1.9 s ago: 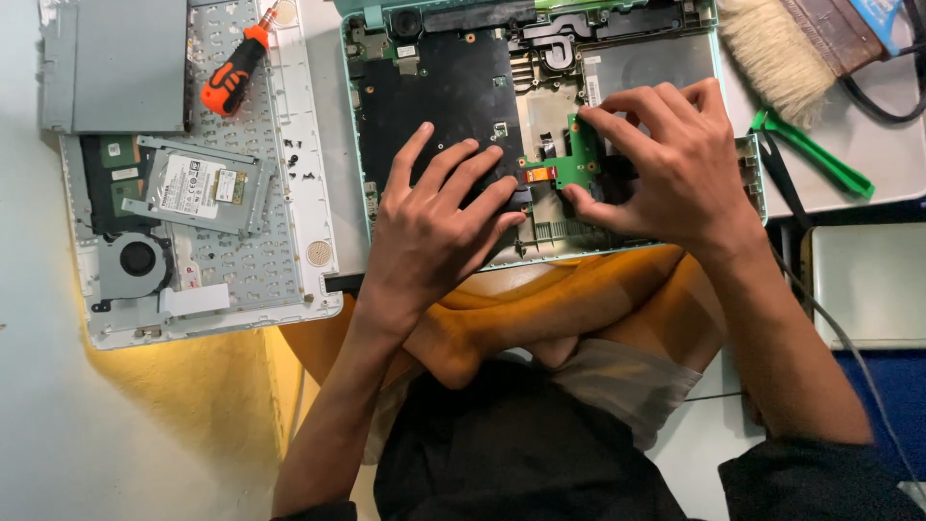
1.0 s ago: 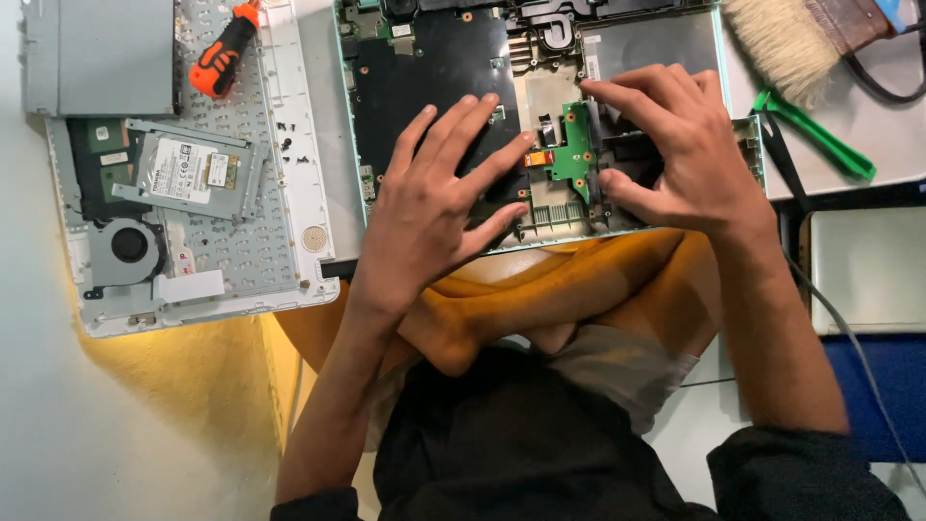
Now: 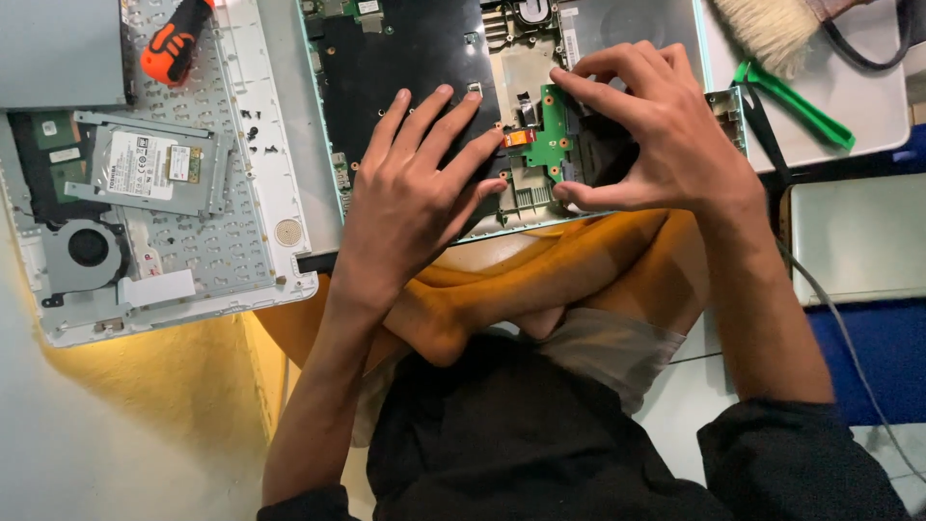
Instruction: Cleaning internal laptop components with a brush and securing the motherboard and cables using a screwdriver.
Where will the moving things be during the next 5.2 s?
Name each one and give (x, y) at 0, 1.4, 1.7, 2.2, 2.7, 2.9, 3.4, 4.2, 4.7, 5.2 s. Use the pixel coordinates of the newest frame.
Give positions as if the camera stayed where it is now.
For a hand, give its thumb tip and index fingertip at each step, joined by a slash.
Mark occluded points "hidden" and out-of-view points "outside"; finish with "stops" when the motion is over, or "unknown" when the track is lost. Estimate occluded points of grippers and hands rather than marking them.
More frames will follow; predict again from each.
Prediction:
left hand: (506, 179)/(500, 130) (504, 177)/(496, 133) (504, 176)/(496, 134) (510, 177)/(495, 143) (507, 172)/(492, 147) (507, 172)/(490, 150) (506, 174)/(491, 151) (503, 174)/(488, 153) (501, 177)/(486, 133) (508, 176)/(504, 116)
right hand: (561, 195)/(552, 74) (565, 173)/(568, 88) (564, 158)/(567, 76) (556, 149)/(570, 78) (553, 151)/(560, 90) (561, 147)/(566, 91) (552, 151)/(557, 89) (544, 157)/(553, 89) (545, 165)/(556, 90) (548, 156)/(557, 88)

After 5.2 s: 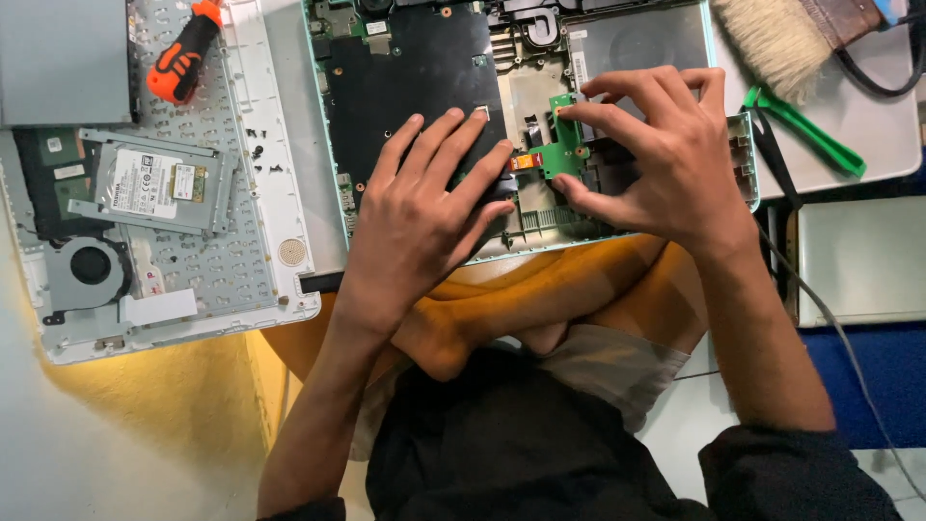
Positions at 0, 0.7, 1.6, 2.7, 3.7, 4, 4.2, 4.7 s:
small green circuit board: (560, 149) (574, 145) (575, 146) (572, 147) (575, 141) (574, 139) (578, 135) (585, 115)
left hand: (512, 199)/(508, 139) (513, 200)/(496, 177) (510, 193)/(493, 182) (512, 196)/(491, 185) (511, 185)/(489, 179) stops
right hand: (553, 178)/(563, 112) (567, 170)/(583, 113) (575, 170)/(585, 112) (566, 172)/(582, 113) (569, 163)/(582, 108) (567, 165)/(584, 107) (576, 155)/(591, 97) (583, 143)/(609, 65)

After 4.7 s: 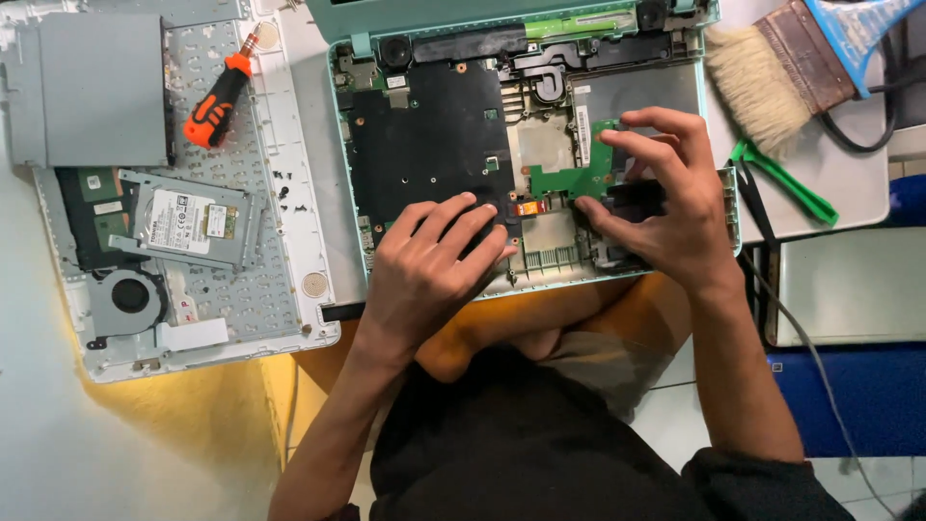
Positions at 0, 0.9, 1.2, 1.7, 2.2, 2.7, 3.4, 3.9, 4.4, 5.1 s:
small green circuit board: (586, 175) (600, 194) (590, 195) (581, 195) (580, 191) (583, 210) (579, 216) (577, 216) (581, 222) (593, 240)
left hand: (514, 236)/(496, 235) (511, 235)/(491, 240) (511, 234)/(493, 238) (509, 236)/(496, 237) (511, 239)/(494, 237) (508, 233)/(496, 240) (512, 235)/(496, 239) (516, 246)/(501, 221) (572, 239)/(552, 179) (562, 225)/(587, 179)
right hand: (583, 197)/(609, 137) (617, 213)/(624, 210) (596, 255)/(610, 205) (586, 260)/(585, 156) (577, 252)/(587, 151) (582, 257)/(575, 171) (575, 263)/(551, 183) (587, 260)/(565, 180) (593, 236)/(589, 165) (618, 216)/(604, 159)

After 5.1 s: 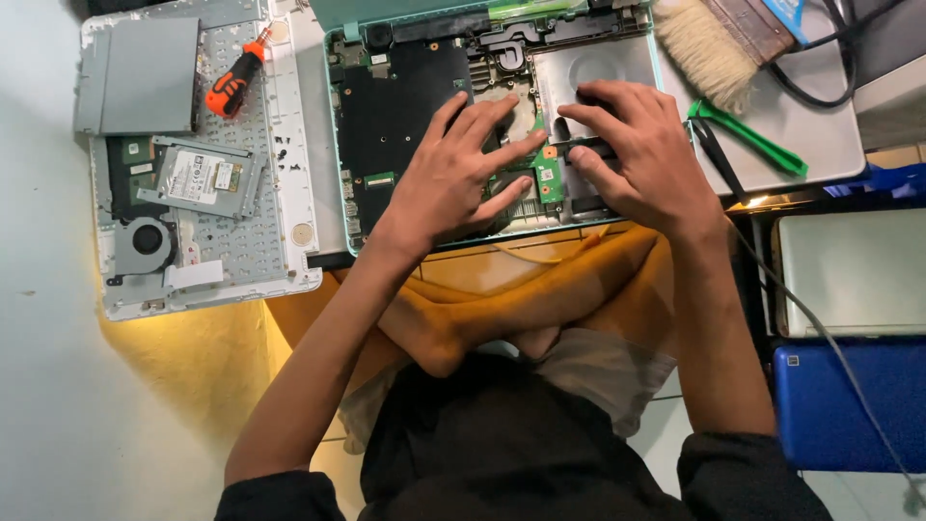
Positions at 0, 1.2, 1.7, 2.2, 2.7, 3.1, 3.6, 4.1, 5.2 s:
blue-handled paintbrush: (751, 20) (579, 118) (576, 106) (658, 76) (779, 29) (769, 36) stops
left hand: (529, 177)/(548, 129) (475, 157)/(488, 152) (483, 150)/(489, 144) (493, 152)/(490, 148) (493, 165)/(502, 138) (471, 157)/(487, 140) (455, 152)/(468, 145) (466, 136)/(471, 119) (461, 122)/(429, 81)
right hand: (573, 154)/(561, 109) (591, 145)/(620, 94) (572, 128)/(613, 89) (649, 91)/(710, 50) (779, 35)/(838, 22) (710, 205)/(780, 178) (472, 300)/(467, 284) (505, 292)/(503, 279) (449, 51)/(437, 48)

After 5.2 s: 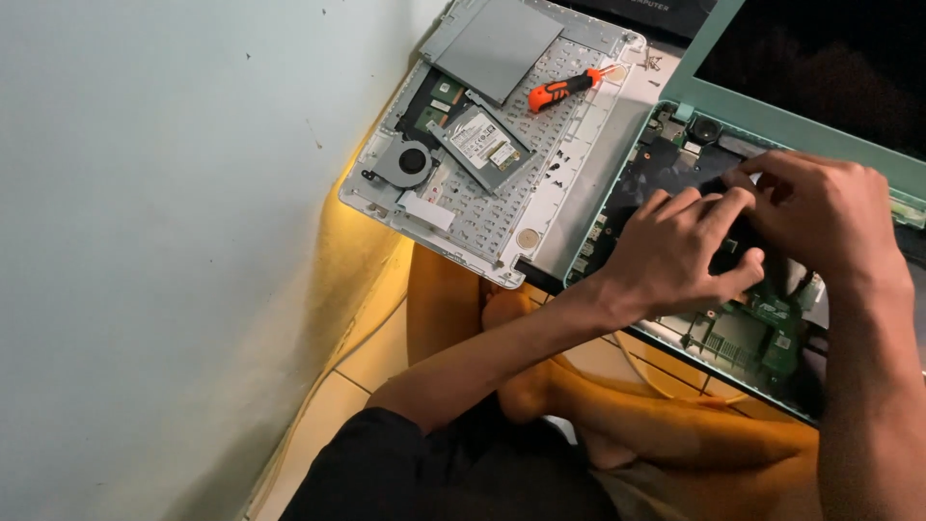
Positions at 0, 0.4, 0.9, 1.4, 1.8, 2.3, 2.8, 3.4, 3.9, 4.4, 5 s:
orange and black screwdriver: (564, 88) (564, 88) (564, 88) (564, 88) (564, 88) (564, 88) (564, 88) (564, 88) (564, 88) (592, 93) (634, 101)
left hand: (757, 258)/(750, 206) (727, 212)/(745, 195) (710, 233)/(719, 216) (707, 234)/(717, 219) (690, 228)/(714, 218) (713, 236)/(714, 220) (733, 279)/(761, 218) (711, 232)/(703, 207) (704, 231)/(697, 223) (705, 237)/(712, 216) (711, 235)/(682, 244)
right hand: (753, 182)/(742, 172) (748, 168)/(769, 181) (747, 168)/(766, 182) (823, 158)/(807, 183) (834, 148)/(773, 183) (818, 157)/(812, 201) (795, 148)/(819, 211) (779, 148)/(819, 214) (603, 87)/(576, 51) unknown

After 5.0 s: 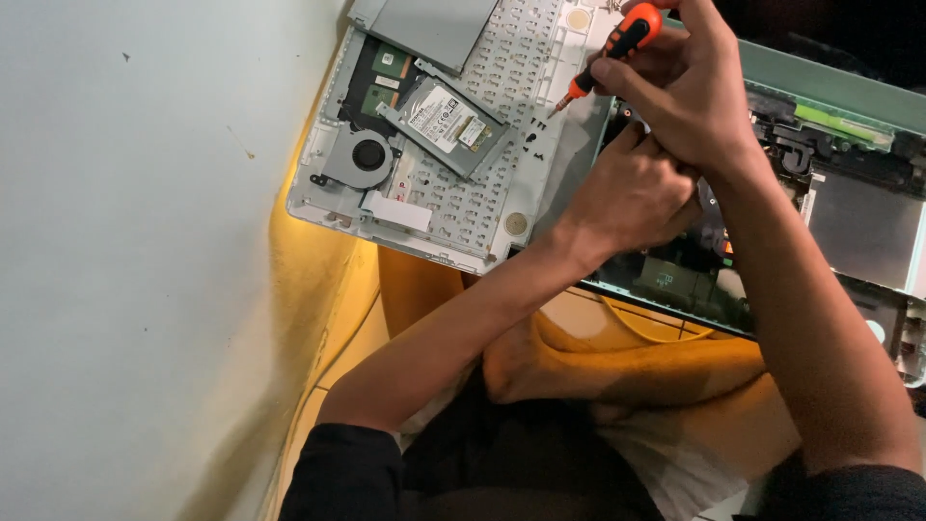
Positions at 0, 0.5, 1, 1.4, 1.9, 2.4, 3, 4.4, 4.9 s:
orange and black screwdriver: (615, 52) (629, 46) (897, 31) (845, 88) (811, 108) (827, 100) (827, 116) (799, 131) (918, 146)
tiny dark screw: (540, 124) (553, 116) (746, 100) (728, 152) (702, 165) (715, 149) (702, 133) (688, 123) (770, 178)
left hand: (701, 187)/(669, 199) (700, 184)/(669, 194) (692, 177)/(690, 156) (687, 168)/(687, 150) (692, 174)/(689, 165) (693, 154)/(702, 142) (697, 137)/(701, 141) (696, 126)/(695, 127) (712, 175)/(708, 149)
right hand: (597, 68)/(633, 22) (609, 61)/(645, 10) (871, 34)/outside (825, 93)/(881, 52) (792, 112)/(835, 75) (812, 100)/(862, 72) (807, 120)/(877, 94) (783, 131)/(804, 133) (906, 121)/(921, 145)

